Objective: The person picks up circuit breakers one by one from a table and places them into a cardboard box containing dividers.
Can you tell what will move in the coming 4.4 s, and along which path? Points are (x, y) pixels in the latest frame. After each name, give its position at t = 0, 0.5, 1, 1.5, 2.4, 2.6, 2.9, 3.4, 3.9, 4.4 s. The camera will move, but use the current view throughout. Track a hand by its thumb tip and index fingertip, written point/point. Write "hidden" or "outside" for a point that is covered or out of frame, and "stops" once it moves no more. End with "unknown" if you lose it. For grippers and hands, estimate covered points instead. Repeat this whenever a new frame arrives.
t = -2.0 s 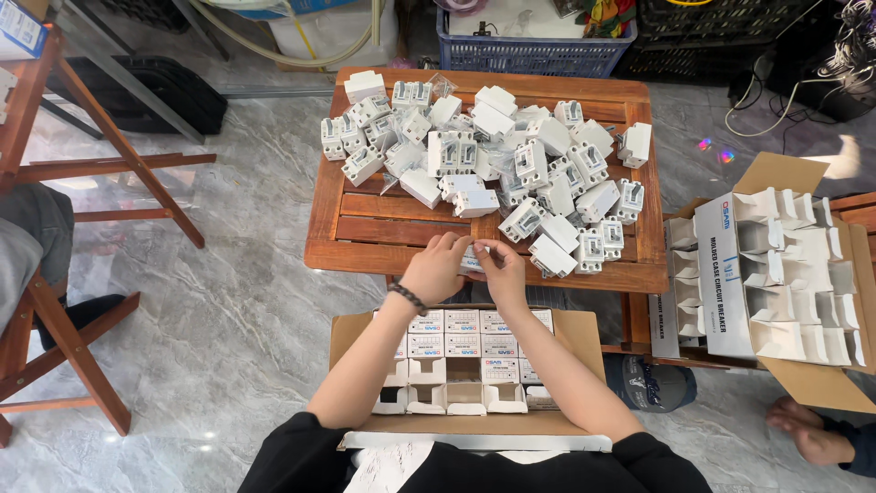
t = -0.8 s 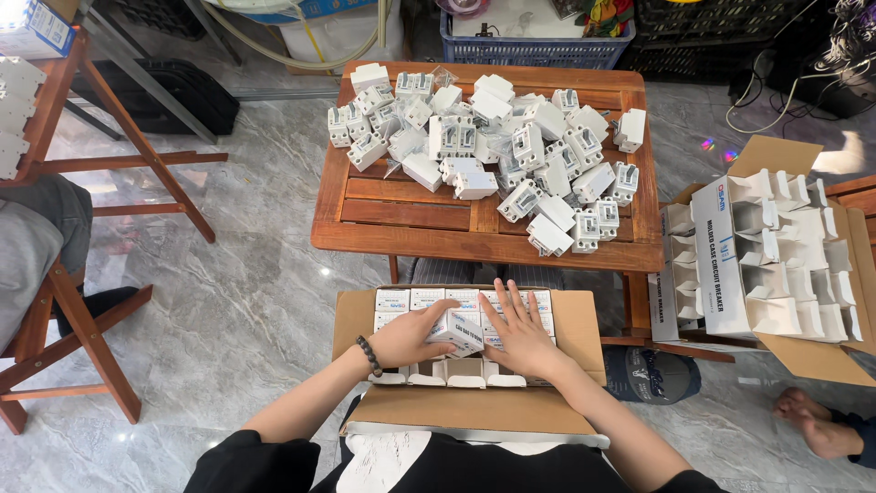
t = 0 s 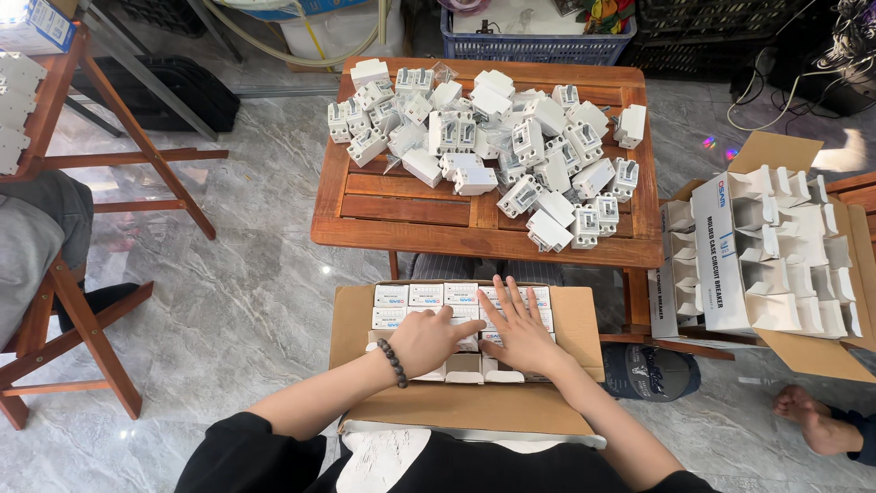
small white product box: hidden hidden hidden (428, 344) (479, 232) (474, 208) (480, 200) (477, 200) (478, 193) (473, 190)
white circuit breaker: (365, 147) (365, 147) (365, 147) (365, 147) (365, 147) (365, 147) (365, 147) (365, 143) (368, 145) (404, 142)
left hand: (455, 348)/(478, 323) (461, 348)/(470, 323) (461, 339)/(455, 337) (418, 356)/(419, 339) (469, 251)/(471, 206) (471, 225)/(472, 189) (471, 216)/(468, 183) (383, 157)/(365, 132) (370, 164)/(351, 149) (398, 154)/(382, 137)

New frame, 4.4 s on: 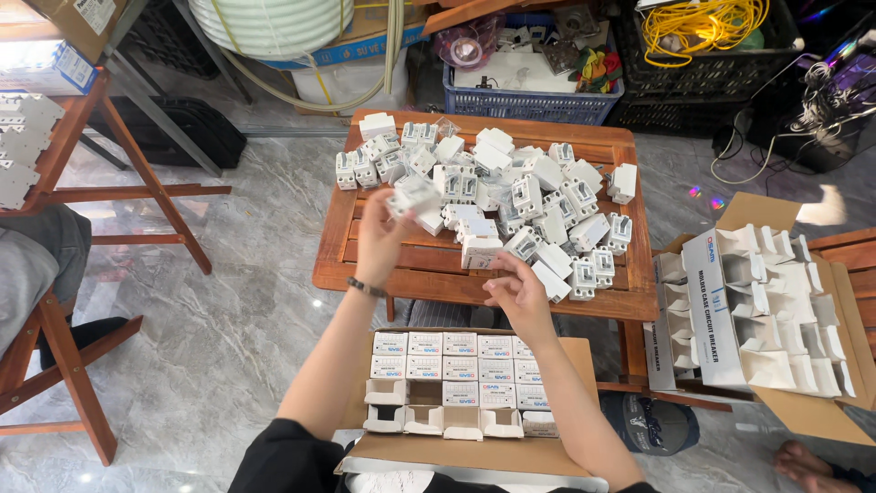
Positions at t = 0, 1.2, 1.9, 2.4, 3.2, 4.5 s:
white circuit breaker: (413, 199) (494, 289) (517, 297) (493, 293) (516, 301) (503, 295)
left hand: (408, 211)/(392, 193) (511, 290)/(493, 270) (503, 314)/(514, 278) (511, 311)/(501, 265) (485, 305)/(507, 267) (496, 311)/(490, 279)
right hand: (488, 282)/(497, 255) (494, 302)/(505, 274) (499, 292)/(519, 281) (526, 324)/(499, 276) (497, 298)/(516, 288) (503, 299)/(513, 271)

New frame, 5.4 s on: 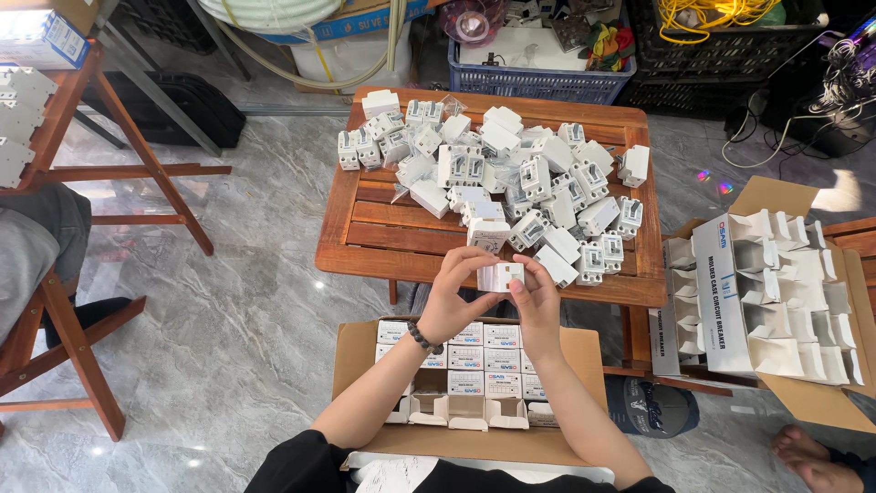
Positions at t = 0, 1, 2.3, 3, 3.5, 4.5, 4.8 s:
white circuit breaker: (501, 277) (506, 274) (497, 275) (500, 278) (496, 277) (492, 269) (462, 238)
left hand: (503, 293)/(497, 260) (495, 291)/(484, 260) (494, 294)/(487, 261) (491, 292)/(486, 263) (490, 292)/(484, 259) (486, 286)/(473, 251) (459, 259)/(441, 236)
right hand: (513, 282)/(515, 258) (544, 272)/(525, 255) (522, 275)/(505, 267) (527, 281)/(518, 260) (508, 283)/(512, 260) (530, 264)/(510, 256) (493, 248)/(510, 217)

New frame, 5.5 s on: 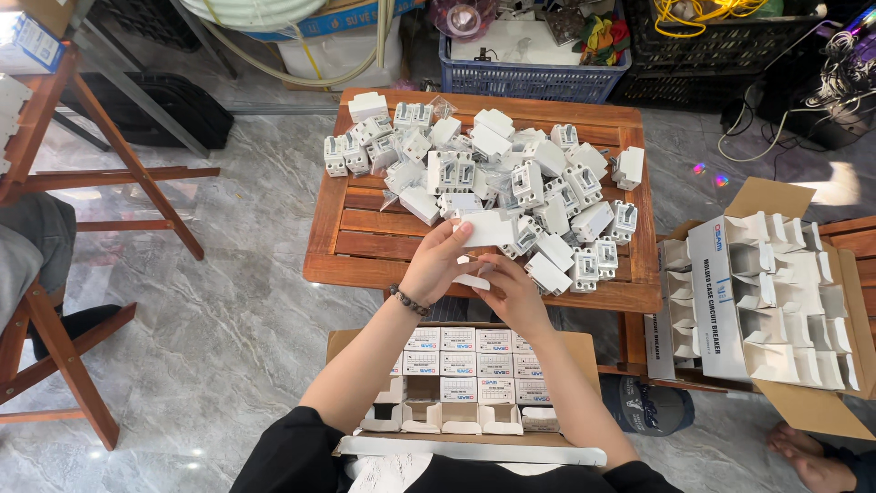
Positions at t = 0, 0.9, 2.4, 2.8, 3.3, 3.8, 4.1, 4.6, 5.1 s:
white circuit breaker: (485, 229) (465, 256) (469, 259) (465, 251) stops
small clear plastic bag of screws: (389, 201) (389, 201) (390, 203) (389, 203) (487, 280) (493, 278) (494, 279) (506, 268) (506, 274)
left hand: (467, 226)/(477, 225) (466, 274)/(464, 241) (408, 222)/(406, 217) (399, 228)/(392, 214) (479, 277)/(490, 262) (486, 289)/(482, 253) (488, 292)/(489, 258) (488, 288)/(495, 283) (491, 294)/(493, 286)
right hand: (473, 286)/(477, 276) (493, 274)/(488, 281) (476, 278)/(480, 261) (498, 270)/(508, 248) (475, 308)/(479, 297) (500, 285)/(493, 311) (497, 287)/(497, 296) (519, 276)/(498, 279) (508, 279)/(504, 269)

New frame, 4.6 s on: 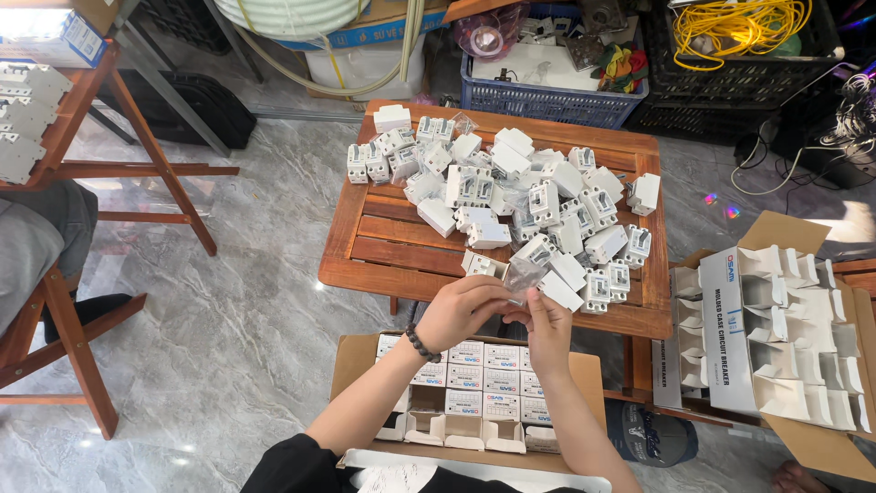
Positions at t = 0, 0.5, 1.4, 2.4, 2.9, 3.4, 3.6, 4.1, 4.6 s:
small white product box: (483, 267) (483, 267) (483, 267) (483, 267) (483, 267) (506, 279) (507, 280) (505, 279) (494, 276)
small clear plastic bag of screws: (521, 282) (521, 288) (505, 290) (508, 293) (502, 256) hidden hidden hidden hidden
left hand: (503, 300)/(510, 296) (505, 307)/(508, 299) (502, 302)/(500, 295) (497, 294)/(499, 290) (494, 262)/(491, 256) (502, 276)/(498, 274) (502, 282)/(496, 282) (514, 298)/(500, 276) (450, 264)/(459, 236)
right hand: (532, 291)/(512, 294) (521, 294)/(517, 284) (512, 301)/(512, 290) (521, 298)/(509, 285) (510, 284)/(511, 263) (510, 296)/(515, 277) (512, 297)/(516, 278) (512, 297)/(515, 278) (497, 299)/(504, 273)

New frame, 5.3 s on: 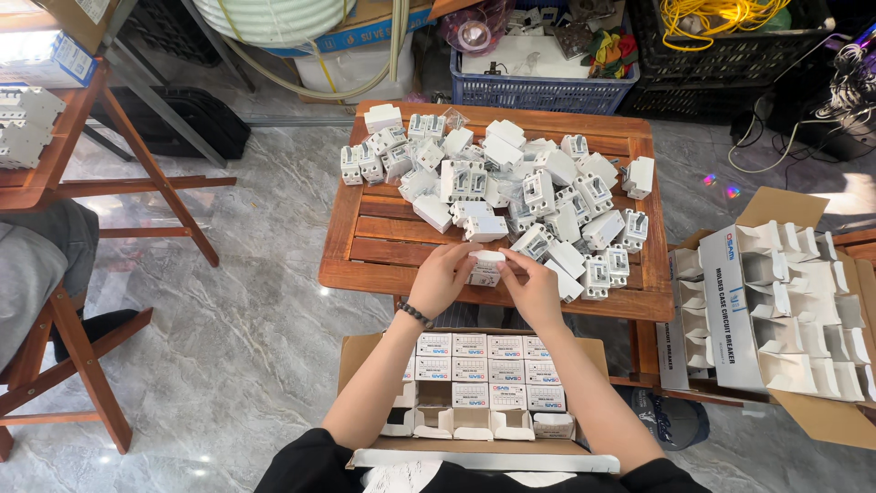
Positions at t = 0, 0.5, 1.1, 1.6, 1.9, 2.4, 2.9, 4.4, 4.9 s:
small white product box: (486, 268) (485, 269) (485, 268) (482, 276) (442, 309) (430, 380) (438, 395) (432, 390) (432, 390)
small white product box: (405, 394) (405, 394) (405, 394) (405, 394) (405, 394) (405, 394) hidden (486, 268) (489, 268)
left hand: (474, 259)/(480, 245) (473, 251)/(480, 248) (473, 253)/(477, 247) (476, 289)/(482, 260) (435, 329)/(426, 295) (422, 393)/(423, 358) (434, 409)/(449, 374) (490, 290)/(492, 291) (479, 289)/(490, 286)
right hand: (500, 262)/(500, 251) (497, 257)/(494, 249) (495, 254)/(492, 247) (492, 268)/(495, 256) (476, 330)/(493, 287) (453, 415)/(460, 340) (456, 397)/(459, 340) (499, 300)/(508, 255) (487, 310)/(504, 269)

